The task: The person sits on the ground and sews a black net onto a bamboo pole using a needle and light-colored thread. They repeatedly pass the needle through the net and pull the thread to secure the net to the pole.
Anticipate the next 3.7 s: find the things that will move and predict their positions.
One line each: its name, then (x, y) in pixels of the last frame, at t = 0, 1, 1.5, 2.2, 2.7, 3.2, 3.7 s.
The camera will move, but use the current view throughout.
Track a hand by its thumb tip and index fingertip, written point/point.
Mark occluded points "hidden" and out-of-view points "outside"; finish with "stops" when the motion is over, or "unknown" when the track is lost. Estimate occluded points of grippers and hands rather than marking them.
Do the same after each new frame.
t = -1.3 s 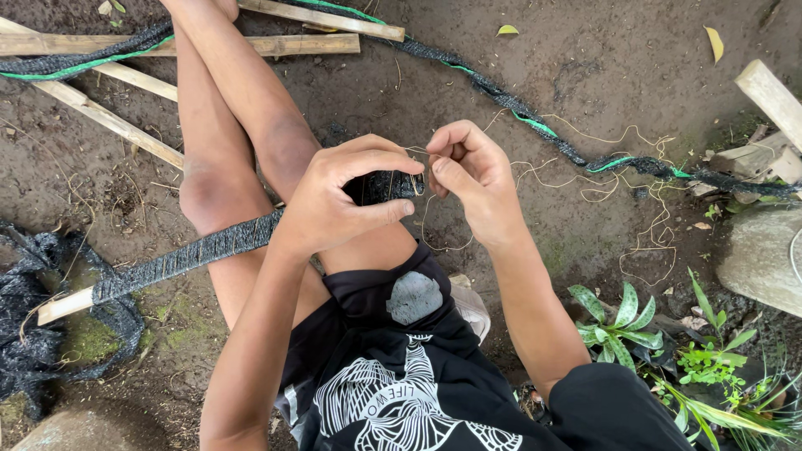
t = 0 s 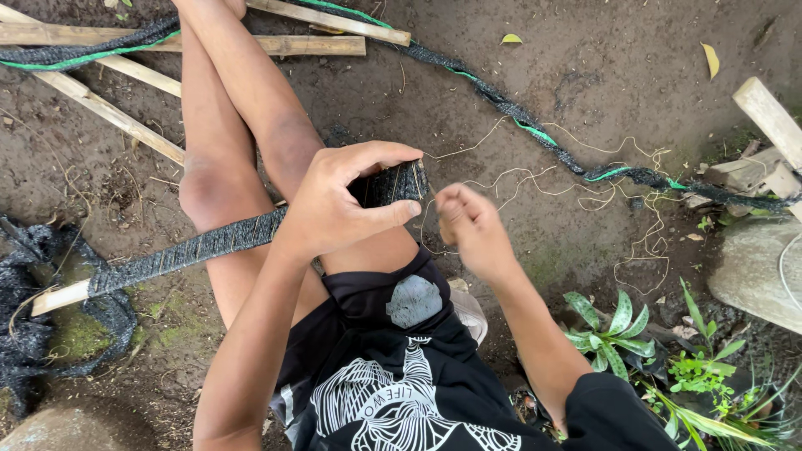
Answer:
light-colored thread with needle: (526, 174) (491, 220) (523, 175) stops
left hand: (413, 210)/(415, 156) (433, 223)/(460, 195) (425, 208)/(440, 170) (429, 208)/(440, 186) (424, 191)/(437, 175) (430, 196)/(428, 187) (423, 191)/(420, 184)
right hand: (442, 201)/(435, 212) (456, 164)/(454, 163) (433, 194)/(429, 199) (438, 203)/(439, 203) (444, 195)/(457, 185) (441, 198)/(457, 183) (439, 198)/(450, 194)

